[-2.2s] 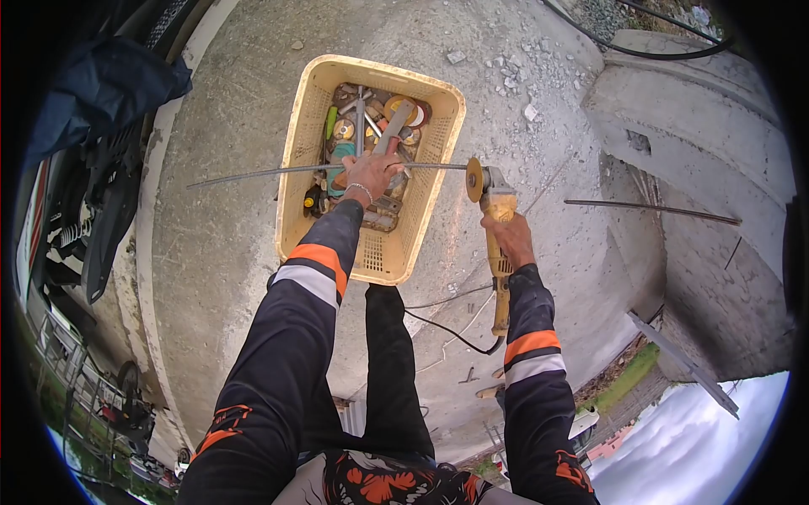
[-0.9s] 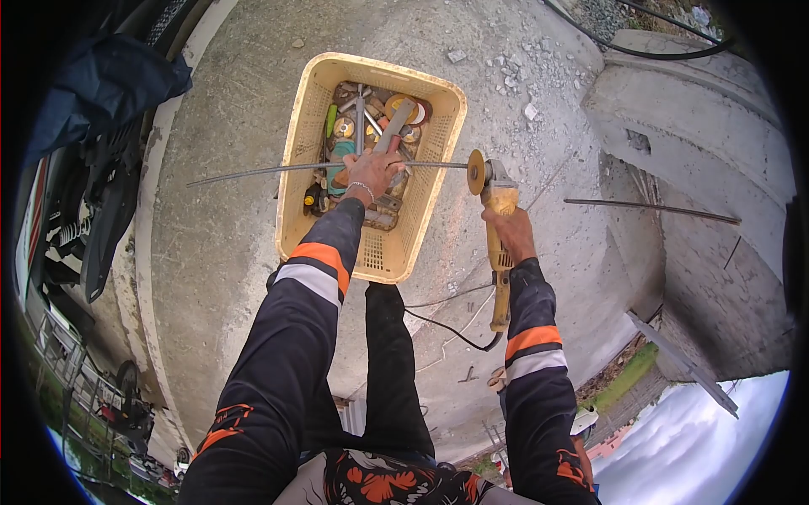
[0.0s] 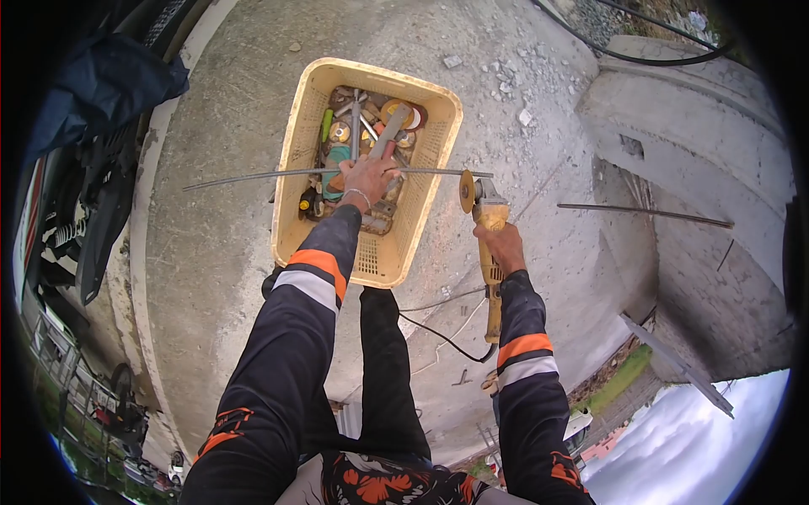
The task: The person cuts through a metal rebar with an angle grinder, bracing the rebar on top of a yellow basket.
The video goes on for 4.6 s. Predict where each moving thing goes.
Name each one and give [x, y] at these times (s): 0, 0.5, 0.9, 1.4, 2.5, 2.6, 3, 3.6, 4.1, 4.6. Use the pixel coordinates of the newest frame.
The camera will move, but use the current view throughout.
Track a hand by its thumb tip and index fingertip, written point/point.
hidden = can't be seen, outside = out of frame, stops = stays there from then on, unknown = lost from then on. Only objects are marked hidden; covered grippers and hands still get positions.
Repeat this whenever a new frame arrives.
yellow angle grinder: [493, 241] [494, 230] [494, 232] [491, 239] [492, 233] [493, 233] [490, 242] [494, 267] [489, 249] [488, 243]
long gray metal rebar: [338, 170] [338, 170] [337, 171] [338, 170] [337, 170] [337, 170] [326, 171] [359, 170] [357, 169] [352, 170]
left hand: [396, 173]/[392, 168] [396, 174]/[391, 168] [396, 174]/[391, 168] [395, 174]/[392, 167] [397, 172]/[393, 168] [397, 172]/[393, 168] [396, 175]/[391, 170] [386, 174]/[375, 174] stops
right hand: [477, 229]/[489, 235] [480, 218]/[488, 224] [480, 220]/[488, 227] [476, 229]/[488, 233] [477, 222]/[488, 228] [477, 223]/[488, 228] [477, 231]/[484, 238] [483, 259]/[485, 259] [477, 238]/[485, 240] [473, 233]/[483, 234]

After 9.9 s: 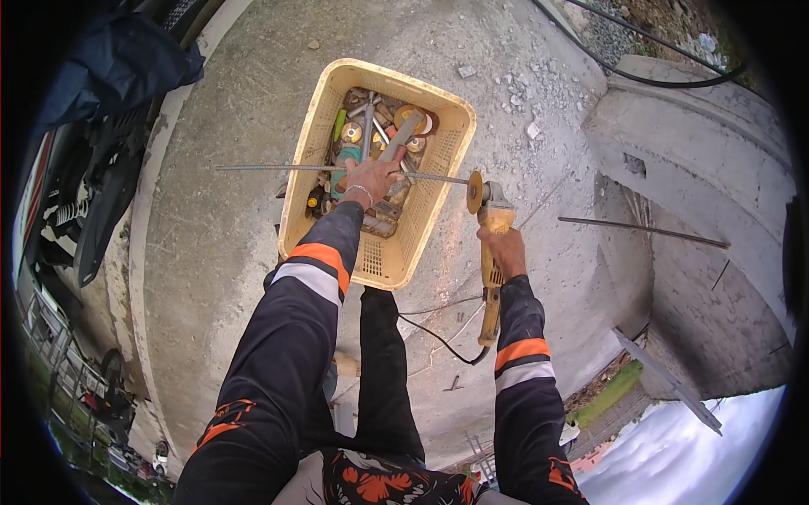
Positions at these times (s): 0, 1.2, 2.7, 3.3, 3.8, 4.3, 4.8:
yellow angle grinder: [494, 242] [493, 239] [501, 261] [498, 258] [499, 254] [497, 257] [500, 250]
long gray metal rebar: [356, 169] [355, 169] [381, 175] stops
right hand: [479, 232]/[492, 238] [481, 228]/[491, 235] [490, 250]/[499, 251] [486, 247]/[496, 248] [487, 243]/[495, 246] [484, 246]/[494, 250] [488, 238]/[495, 243]

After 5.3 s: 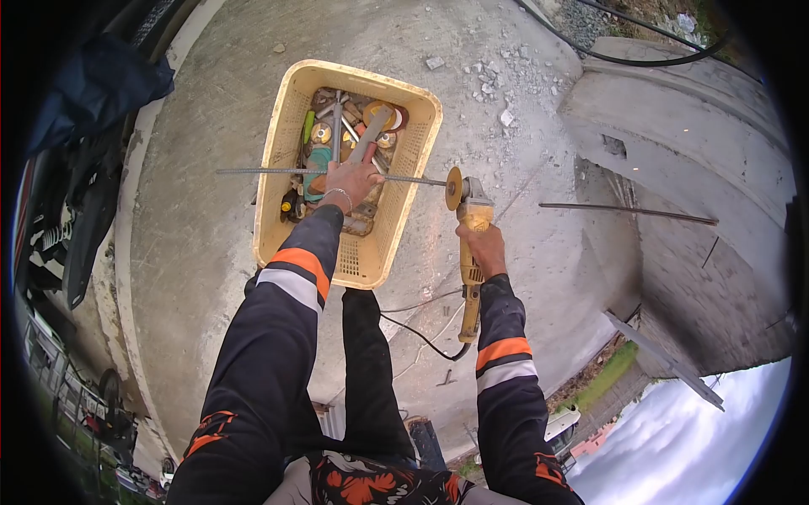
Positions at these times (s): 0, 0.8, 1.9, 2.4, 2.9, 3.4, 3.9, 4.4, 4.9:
yellow angle grinder: [474, 240] [472, 244] [473, 241] [472, 244] [472, 241] [471, 244] [471, 238] [468, 246] [472, 265]
left hand: [381, 179]/[371, 179] [382, 176]/[370, 180] [382, 179]/[370, 181] [381, 177]/[371, 178] [382, 176]/[372, 180] [381, 178]/[370, 180] [382, 176]/[371, 180] [382, 177]/[370, 180] [353, 179]/[344, 178]
right hand: [460, 229]/[470, 233] [459, 234]/[469, 238] [459, 230]/[469, 234] [458, 235]/[469, 239] [459, 232]/[468, 236] [458, 234]/[469, 238] [459, 228]/[468, 233] [455, 236]/[467, 240] [460, 256]/[464, 256]

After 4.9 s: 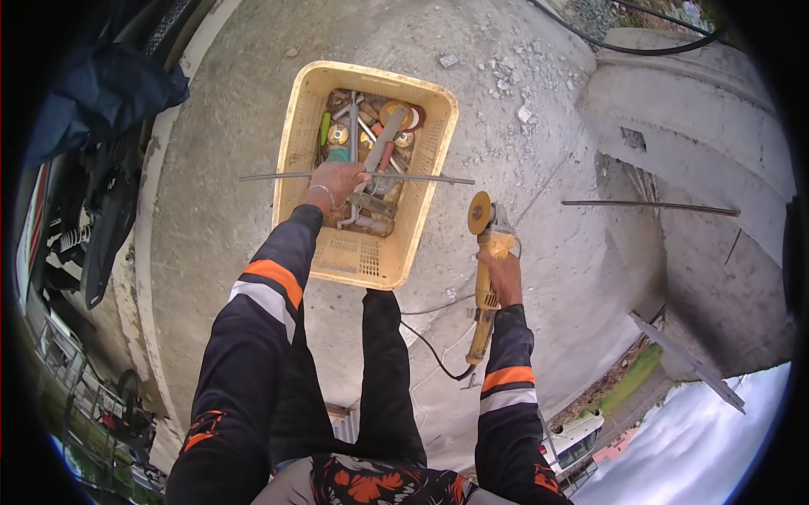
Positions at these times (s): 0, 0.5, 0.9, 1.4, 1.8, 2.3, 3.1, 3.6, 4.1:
yellow angle grinder: [493, 263] [493, 246] [494, 242] stops
long gray metal rebar: [356, 174] [384, 168] [382, 167] [382, 167] [380, 168] stops
left hand: [369, 177]/[360, 176] [397, 171]/[390, 166] stops
right hand: [481, 253]/[485, 254] [480, 236]/[489, 237] [479, 232]/[491, 234] stops

